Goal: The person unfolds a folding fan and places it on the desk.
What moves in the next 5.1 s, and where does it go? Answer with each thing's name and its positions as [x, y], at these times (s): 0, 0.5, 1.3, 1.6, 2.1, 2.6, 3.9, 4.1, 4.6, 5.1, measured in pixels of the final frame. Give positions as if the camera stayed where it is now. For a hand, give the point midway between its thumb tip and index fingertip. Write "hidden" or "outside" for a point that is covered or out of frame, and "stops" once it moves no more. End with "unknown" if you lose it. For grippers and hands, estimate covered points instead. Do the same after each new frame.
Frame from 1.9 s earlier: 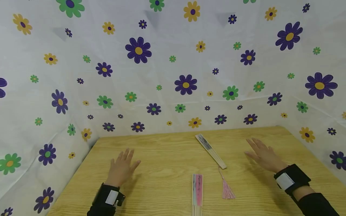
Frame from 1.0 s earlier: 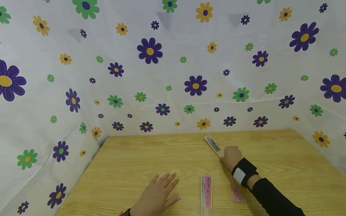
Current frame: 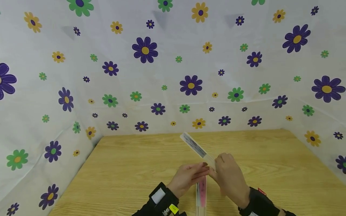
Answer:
white floral folding fan with pink tassel: [203, 156] [205, 165] [204, 167] [204, 166] [204, 165] [204, 163] [206, 161] [205, 160] [207, 157] [208, 155]
left hand: [198, 161] [199, 166] [196, 168] [195, 168] [195, 169] [196, 171] [194, 172] [194, 171] [192, 170] [191, 169]
right hand: [207, 163] [200, 168] [200, 169] [201, 168] [202, 167] [205, 164] [212, 162] [214, 162] [217, 161] [220, 160]

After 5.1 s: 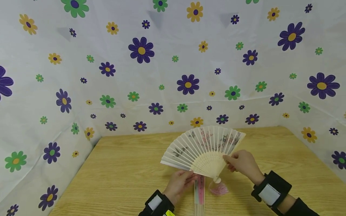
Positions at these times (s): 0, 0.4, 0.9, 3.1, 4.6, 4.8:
white floral folding fan with pink tassel: [205, 153] [206, 152] [207, 150] [232, 149] stops
pink and pale blue folding fan: [200, 200] [200, 200] [200, 200] [200, 200] [187, 171] [199, 172]
left hand: [188, 168] [187, 166] [186, 165] [202, 152] [187, 190] [194, 190]
right hand: [217, 158] [217, 158] [218, 160] [225, 160] [190, 169] [192, 181]

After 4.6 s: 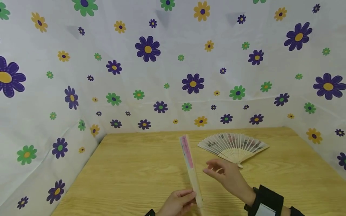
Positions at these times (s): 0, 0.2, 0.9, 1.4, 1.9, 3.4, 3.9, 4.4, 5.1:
pink and pale blue folding fan: [191, 169] [203, 170] [211, 168] [209, 166] [207, 164] [201, 160] [199, 156] [198, 153] [197, 153]
left hand: [192, 187] [198, 187] [200, 187] [197, 185] [196, 185] [191, 180] [190, 177] [188, 174] [185, 171]
right hand: [195, 166] [197, 178] [206, 176] [207, 174] [208, 173] [211, 172] [210, 171] stops

